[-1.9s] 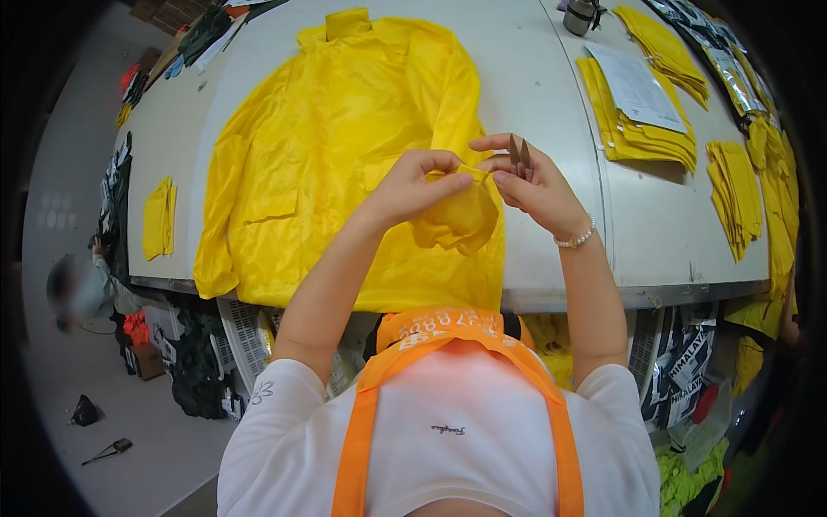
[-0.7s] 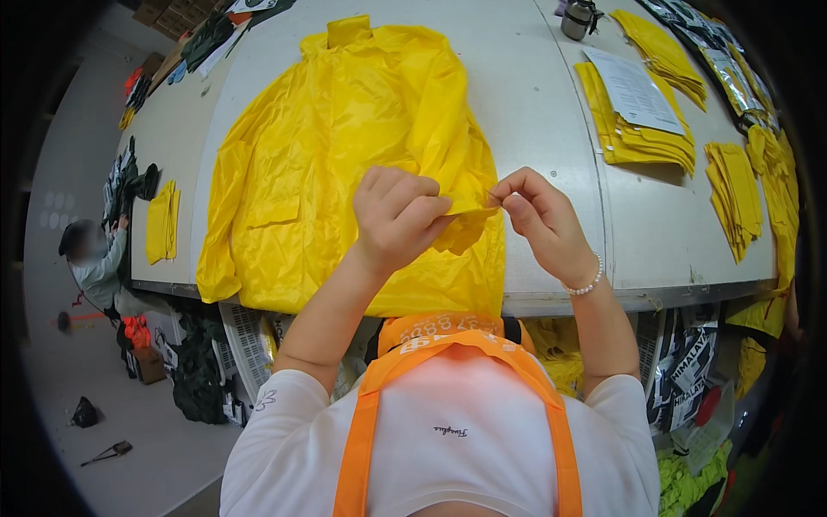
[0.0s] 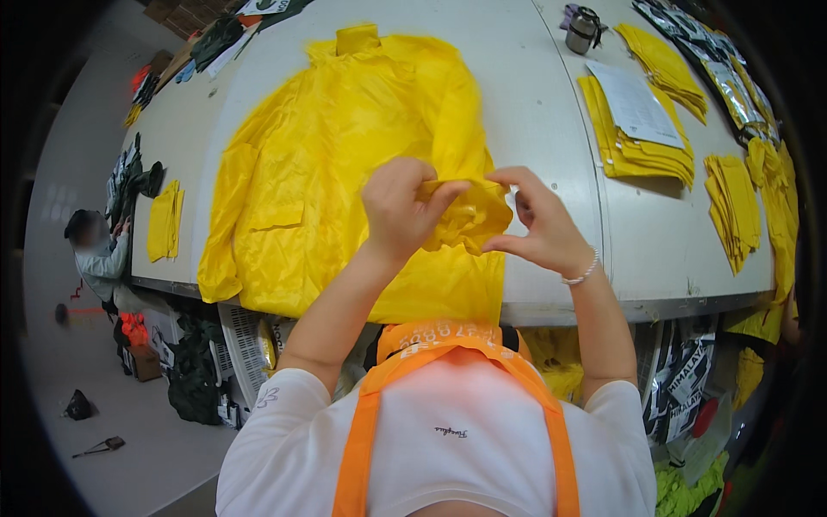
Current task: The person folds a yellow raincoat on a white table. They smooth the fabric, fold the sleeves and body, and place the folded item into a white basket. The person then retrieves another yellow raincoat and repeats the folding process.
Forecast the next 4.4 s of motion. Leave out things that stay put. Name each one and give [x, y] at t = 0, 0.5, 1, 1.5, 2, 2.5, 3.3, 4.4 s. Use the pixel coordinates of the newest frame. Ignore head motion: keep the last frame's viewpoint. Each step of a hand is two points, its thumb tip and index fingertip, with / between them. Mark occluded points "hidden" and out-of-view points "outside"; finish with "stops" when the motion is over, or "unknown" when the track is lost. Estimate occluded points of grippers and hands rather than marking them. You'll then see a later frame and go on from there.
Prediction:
yellow raincoat: [346, 174] [335, 180] [348, 178] [339, 191] [338, 200] [338, 211] [319, 213] [275, 203]
pink-handled thread snips: [523, 207] [480, 235] [589, 191] [438, 241] [373, 264] [322, 201] [288, 274] [260, 234]
left hand: [457, 183]/[431, 186] [432, 132]/[416, 127] [417, 145]/[407, 147] [487, 298]/[491, 262] [308, 270]/[293, 243] [321, 207]/[309, 179] [303, 270]/[317, 273] [273, 270]/[270, 263]
right hand: [488, 241]/[503, 196] [464, 224]/[478, 218] [554, 177]/[571, 191] [608, 226]/[600, 234] [445, 283]/[435, 252] [421, 213]/[411, 184] [337, 279]/[350, 271] [277, 241]/[290, 230]

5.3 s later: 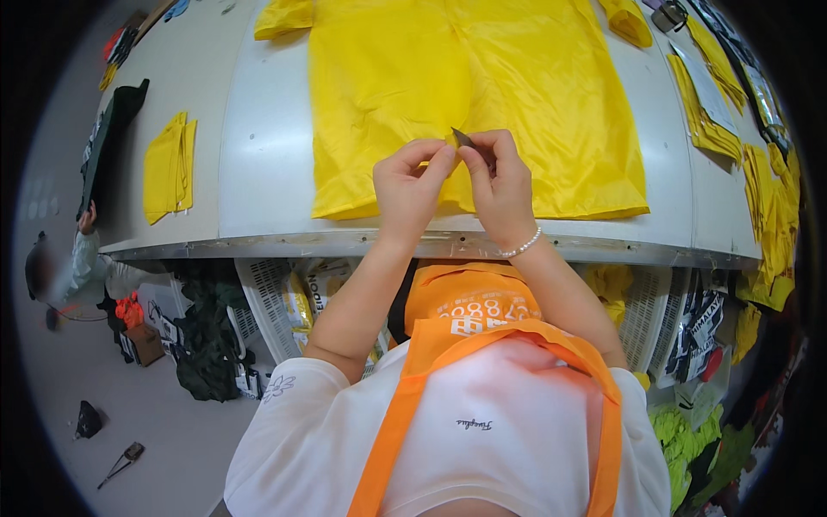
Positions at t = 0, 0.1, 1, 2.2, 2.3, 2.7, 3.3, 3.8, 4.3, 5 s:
yellow raincoat: [465, 90] [478, 91] [468, 58] [504, 415] [582, 396] [521, 386] [365, 148] [357, 133] [328, 133] [347, 109]
pink-handled thread snips: [468, 143] [488, 146] hidden [709, 176] stops
left hand: [447, 153]/[451, 152] [451, 170]/[452, 162] [521, 260]/[515, 223] outside outside [267, 506]/[248, 445] [297, 258]/[264, 242] [228, 176]/[211, 170] [222, 185]/[215, 190] [241, 290]/[249, 284]
right hand: [464, 152]/[476, 143] [481, 157]/[491, 149] [714, 148]/[716, 142] [723, 272]/[716, 253] [738, 350]/[738, 333] unknown

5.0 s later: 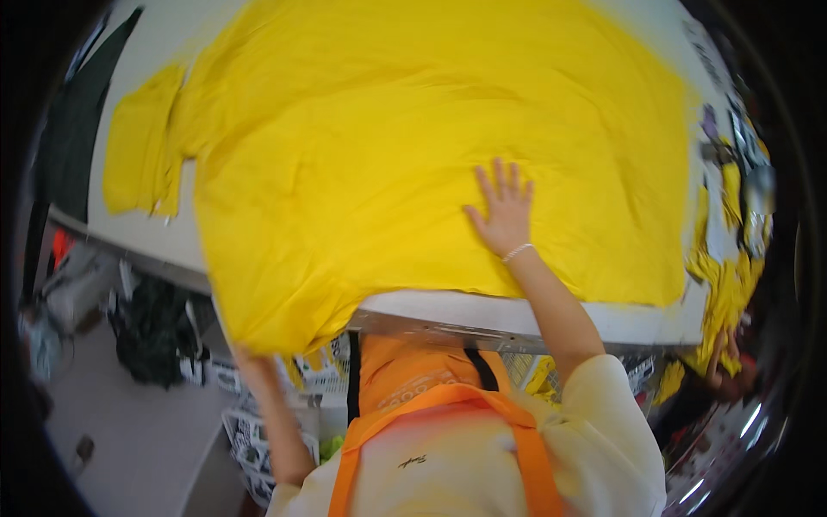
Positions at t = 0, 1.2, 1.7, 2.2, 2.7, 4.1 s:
yellow raincoat: [426, 155] [653, 216] [696, 220] [639, 193] [610, 217] [468, 224]
left hand: [245, 339]/[252, 328] [683, 250]/[678, 235] [723, 262]/[718, 241] [702, 275]/[698, 252] [533, 232]/[529, 200] [207, 351]/[214, 335]
right hand: [465, 207]/[478, 169] [668, 277]/[659, 277] [680, 266]/[679, 250] [668, 193]/[670, 192] [672, 291]/[665, 282] [643, 361]/[641, 358]

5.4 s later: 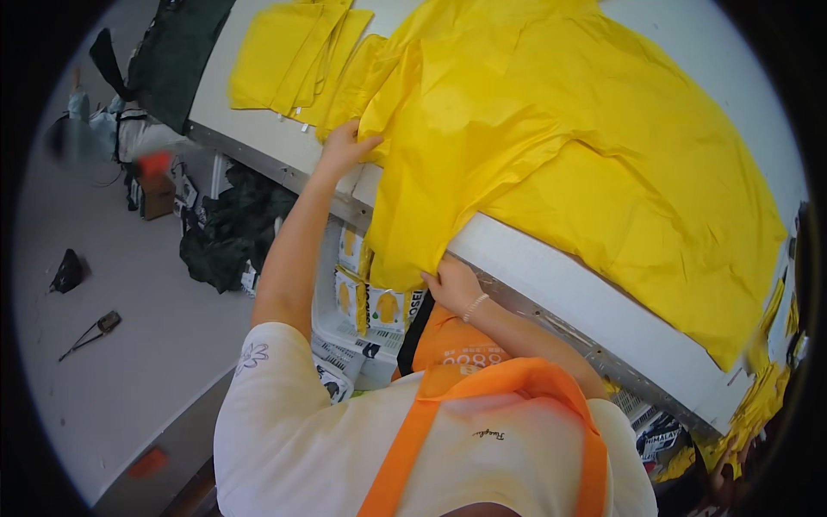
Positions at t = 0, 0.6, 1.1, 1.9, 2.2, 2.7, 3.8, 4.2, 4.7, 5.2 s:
yellow raincoat: [556, 149] [605, 165] [653, 193] [644, 135] [625, 137] [700, 213] [545, 208] [504, 138] [498, 164] [553, 198]
left hand: [382, 139]/[369, 131] [363, 138]/[362, 114] [586, 156]/[604, 121] [505, 64]/[493, 21] outside [339, 49]/[338, 43] [401, 196]/[384, 163] [423, 205]/[406, 156] [399, 160]/[381, 131] [370, 82]/[373, 78]
right hand: [427, 279]/[430, 264] [719, 272]/[739, 273] [713, 303]/[701, 310] [735, 214]/[739, 204] [746, 158]/[742, 126] [758, 327]/[768, 298] [699, 172]/[703, 158] outside unknown

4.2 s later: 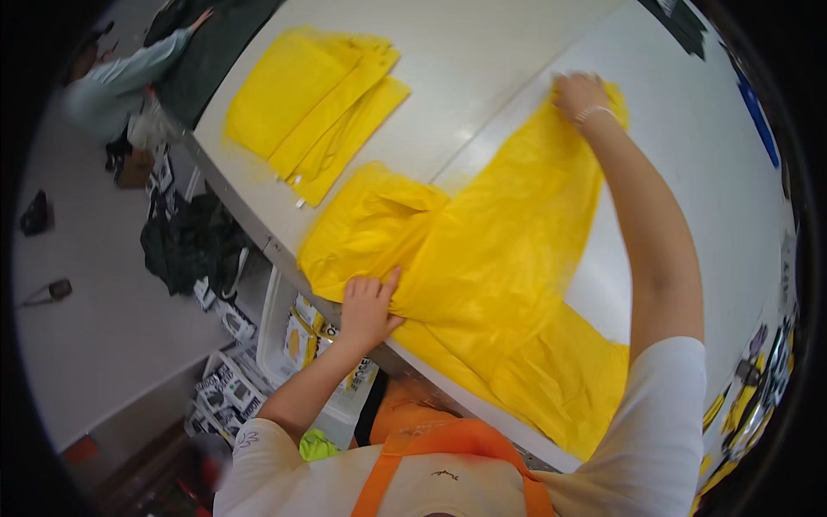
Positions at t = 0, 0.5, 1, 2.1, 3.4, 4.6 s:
yellow raincoat: [498, 278] [490, 331] [528, 364] [576, 366] [535, 334] [519, 319]
left hand: [401, 316]/[398, 268] [397, 300]/[387, 268] [382, 176]/[387, 173] [457, 200]/[444, 157] [596, 374]/[605, 342] [521, 419]/[516, 408]
right hand: [563, 92]/[561, 83] [726, 470]/[720, 458] outside [617, 404]/[637, 393] [703, 347]/[702, 237] [610, 365]/[611, 351]

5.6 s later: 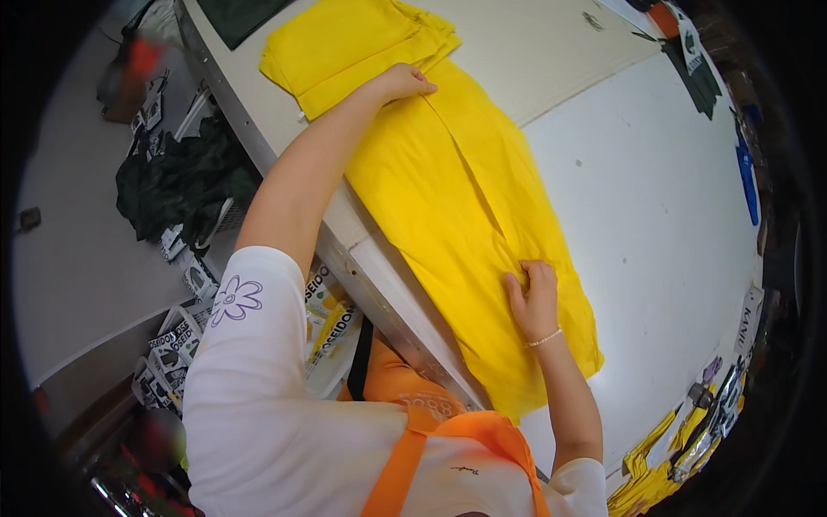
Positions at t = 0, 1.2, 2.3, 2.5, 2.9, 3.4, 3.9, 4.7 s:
yellow raincoat: [465, 226] [472, 229] [480, 245] [484, 249] [485, 247] [472, 268] [473, 263] [455, 256]
left hand: [437, 91]/[424, 91] [392, 178]/[381, 169] [340, 273]/[384, 232] [353, 202]/[373, 185] [394, 194]/[390, 138] [396, 212]/[381, 200] [398, 216]/[386, 197] [351, 259]/[346, 258]
right hand: [510, 275]/[520, 262] [508, 141]/[510, 153] [608, 188]/[600, 163] [516, 125]/[524, 134] [510, 164]/[510, 169] [488, 177]/[498, 188] [501, 185]/[510, 204] [505, 195]/[513, 203]

